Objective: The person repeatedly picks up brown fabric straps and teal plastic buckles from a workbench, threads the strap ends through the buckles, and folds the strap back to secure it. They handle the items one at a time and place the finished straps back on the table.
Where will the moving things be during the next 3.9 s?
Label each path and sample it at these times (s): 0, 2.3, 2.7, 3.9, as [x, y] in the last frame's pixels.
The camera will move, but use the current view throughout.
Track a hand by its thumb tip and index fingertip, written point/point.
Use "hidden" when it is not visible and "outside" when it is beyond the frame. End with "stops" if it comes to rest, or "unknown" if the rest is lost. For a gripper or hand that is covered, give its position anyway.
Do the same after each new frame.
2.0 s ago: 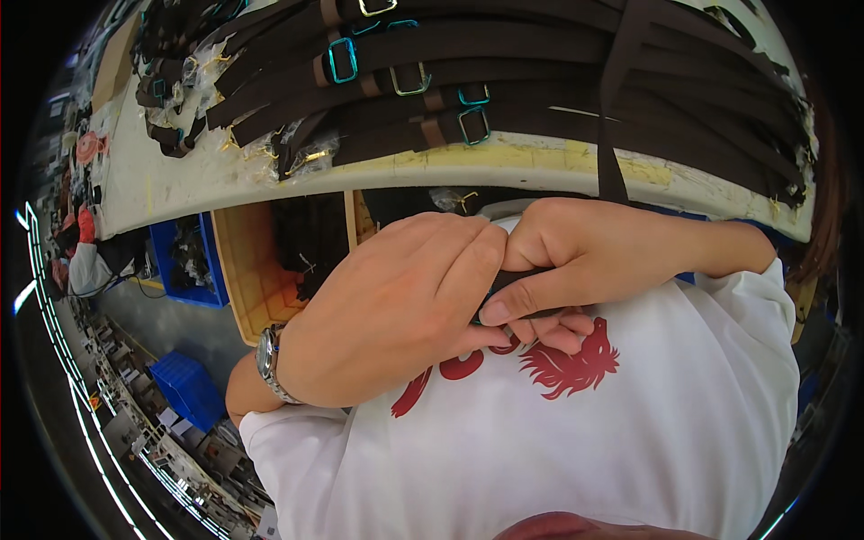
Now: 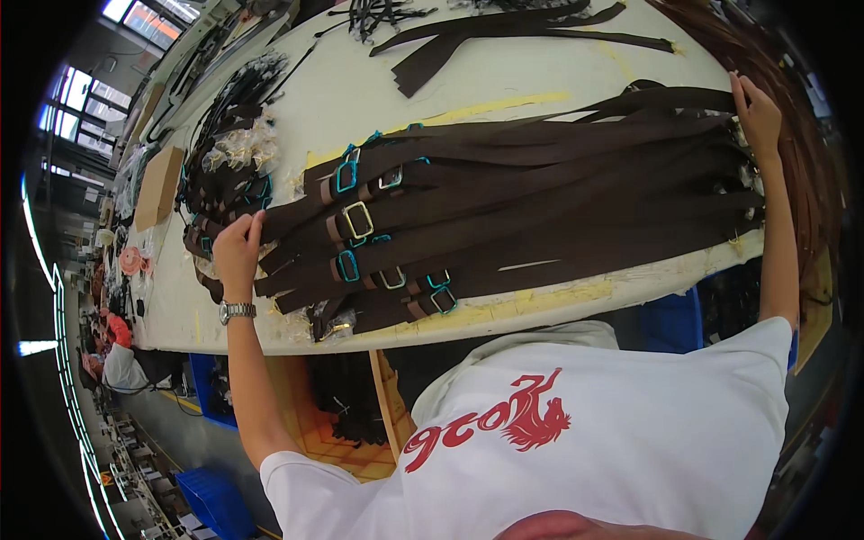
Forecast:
brown strap assembly with teal buckle: [405, 155] [354, 175] stops
long brown fabric strap: hidden [448, 218] [478, 261] [504, 271]
short brown strap with teal buckle: hidden [201, 303] [367, 344] [416, 345]
left hand: [259, 213]/[246, 234] [159, 268]/[170, 266] [364, 355]/[375, 356] [419, 359]/[396, 324]
right hand: [732, 81]/[735, 80] [362, 307]/[357, 327] [374, 328]/[381, 336] [422, 330]/[431, 333]

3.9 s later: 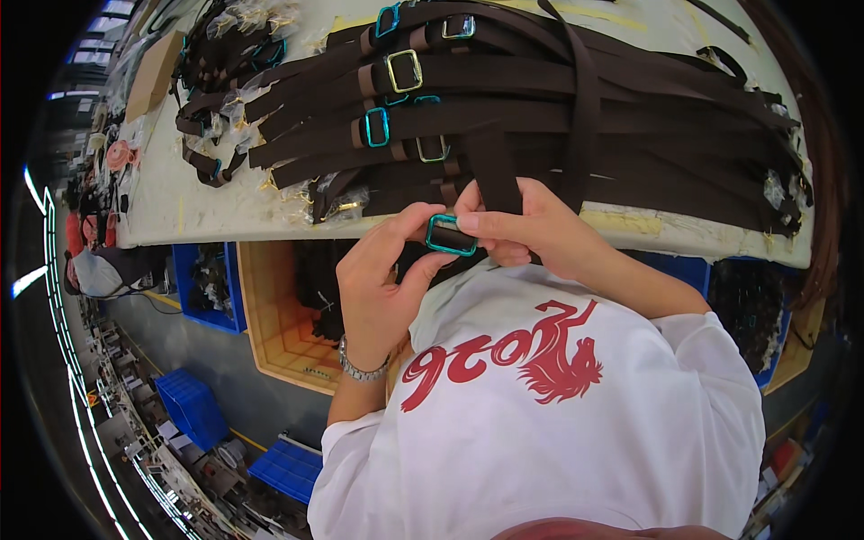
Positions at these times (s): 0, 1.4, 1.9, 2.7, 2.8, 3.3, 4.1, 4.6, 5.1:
long brown fabric strap: [578, 169] [598, 148] [585, 165] [573, 189] [570, 201] [572, 208] [591, 178] [585, 175] [578, 179]
short brown strap with teal buckle: [450, 236] [443, 242] [468, 251] [480, 289] [484, 306] [477, 285] [482, 272] [481, 280] [490, 262]
left hand: [446, 255]/[428, 207] [477, 273]/[443, 214] [483, 283]/[463, 221] [488, 321]/[484, 263] [491, 333]/[490, 273] [486, 316]/[481, 263] [495, 302]/[490, 256] [497, 309]/[490, 254] [502, 288]/[472, 284]
right hand: [465, 218]/[471, 224] [525, 194]/[502, 213] [501, 241]/[497, 276] [496, 297]/[501, 315] [497, 307]/[502, 322] [493, 289]/[493, 312] [500, 276]/[501, 293] [498, 283]/[467, 258] [502, 271]/[487, 253]

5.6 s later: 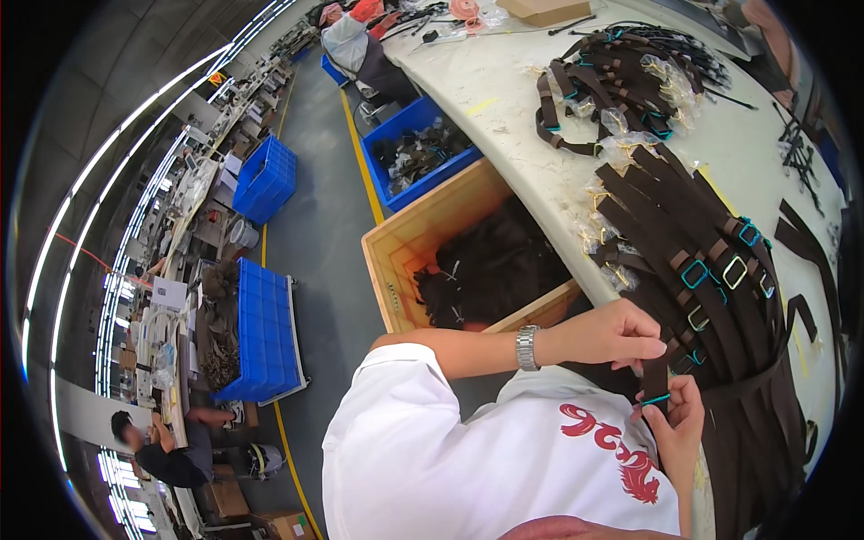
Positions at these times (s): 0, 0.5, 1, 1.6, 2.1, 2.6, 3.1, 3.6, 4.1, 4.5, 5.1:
long brown fabric strap: [729, 391] [743, 363] [743, 370] [713, 412] [698, 421] [695, 425] [702, 422] [702, 421] [698, 416] stops
short brown strap with teal buckle: [655, 400] [691, 381] [654, 390] [605, 398] [606, 404] [602, 420] [618, 398] [615, 398] [605, 423] [596, 414] [604, 404]
left hand: [658, 357]/[633, 368] [680, 374]/[687, 371] [686, 417]/[681, 415] [589, 389]/[600, 378] [598, 398]/[591, 395] [603, 416]/[586, 419] [621, 387]/[606, 399] [617, 385]/[605, 397] [602, 415]/[586, 417] [594, 412]/[586, 410] [600, 402]/[600, 401]
right hand: [644, 408]/[661, 385] [678, 381]/[697, 352] [646, 392]/[672, 353] [613, 422]/[617, 392] [617, 418]/[612, 407] [616, 427]/[611, 422] [622, 423]/[634, 391] [610, 426]/[637, 385] [597, 447]/[627, 394] [591, 443]/[613, 397] [603, 430]/[624, 394]

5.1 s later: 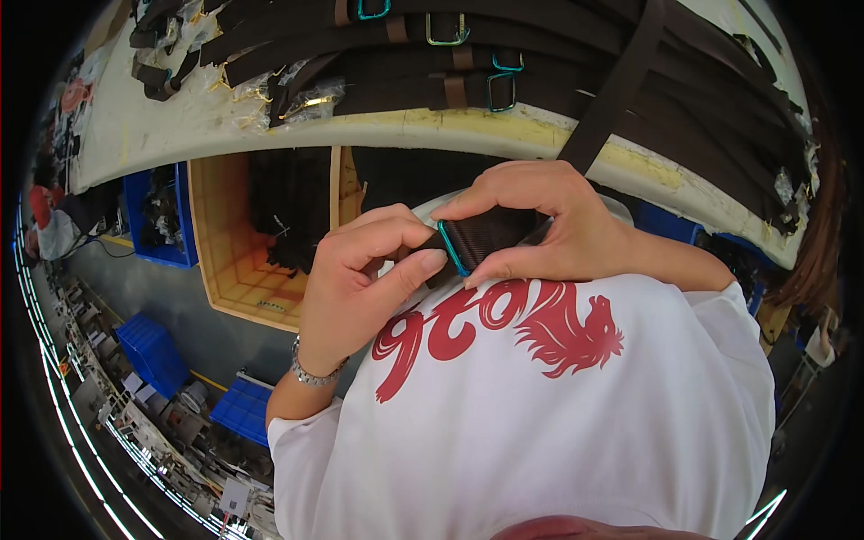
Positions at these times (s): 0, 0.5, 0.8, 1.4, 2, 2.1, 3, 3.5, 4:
long brown fabric strap: [589, 135] [593, 142] [589, 140] [589, 143] [591, 148] [591, 147] [585, 150] [638, 65] outside
short brown strap with teal buckle: [443, 252] [457, 251] [446, 260] [450, 256] [448, 253] [452, 251] [432, 296] [378, 266] [508, 81]
left hand: [437, 255]/[438, 251] [450, 251]/[451, 246] [437, 259]/[435, 255] [445, 257]/[445, 260] [449, 256]/[449, 255] [455, 255]/[457, 253] [457, 269]/[461, 234] [298, 318]/[348, 254] [470, 155]/[461, 121]
right hand: [479, 278]/[451, 219] [485, 278]/[460, 218] [483, 283]/[456, 231] [483, 283]/[458, 226] [479, 278]/[459, 222] [481, 281]/[461, 223] [466, 318]/[446, 269] [463, 236]/[422, 183] [631, 6]/outside

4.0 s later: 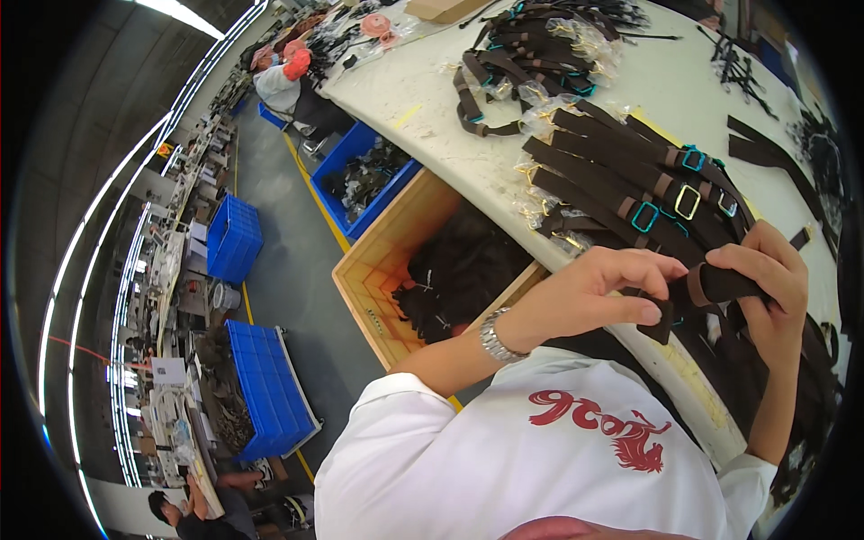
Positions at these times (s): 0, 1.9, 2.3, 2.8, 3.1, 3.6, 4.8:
long brown fabric strap: [736, 283] [747, 373] [744, 380] [737, 384] [740, 380] [747, 354] [707, 341]
short brown strap with teal buckle: [682, 304] [671, 349] [666, 355] [659, 370] [661, 354] [658, 364] [627, 389]
left hand: [655, 322]/[658, 309] [678, 314]/[678, 311] [663, 335]/[659, 326] [658, 356]/[654, 352] [670, 329]/[675, 316] [663, 346]/[663, 338] [585, 366]/[592, 351]
right hand: [735, 293]/[722, 255] [700, 311]/[683, 305] [694, 315]/[683, 325] [720, 302]/[697, 302] [719, 298]/[685, 305] [712, 311]/[677, 336] [629, 338]/[595, 396]

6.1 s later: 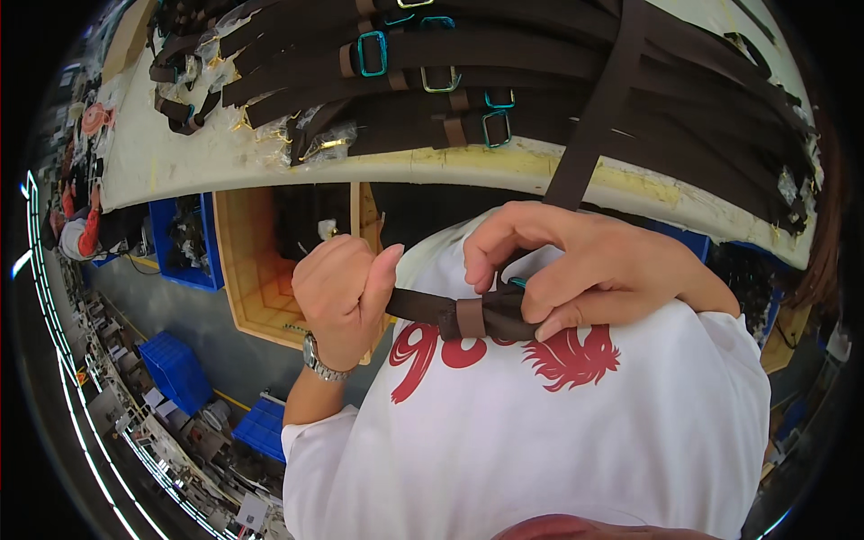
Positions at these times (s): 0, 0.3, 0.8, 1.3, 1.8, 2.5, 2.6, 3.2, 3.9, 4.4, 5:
long brown fabric strap: [576, 165] [584, 173] [609, 151] [632, 162] [625, 179] [624, 174] [569, 151] outside outside stops
short brown strap with teal buckle: [452, 315] [460, 300] [459, 282] [468, 287] [478, 312] [478, 307] [481, 356] outside outside stops
left hand: [409, 254]/[378, 278] [464, 327]/[453, 290] [443, 301]/[443, 262] [478, 338]/[469, 251] [492, 341]/[488, 278] [463, 352]/[450, 302] [445, 390]/[445, 340] [188, 29]/[169, 67] [269, 14]/[265, 9] [210, 96]/[209, 92] [180, 53]/[185, 43]
right hand: [536, 334]/[548, 321] [522, 319]/[542, 298] [500, 308]/[512, 282] [472, 304]/[513, 321] [511, 305]/[545, 340] [499, 355]/[525, 331] [503, 399]/[515, 381] unknown

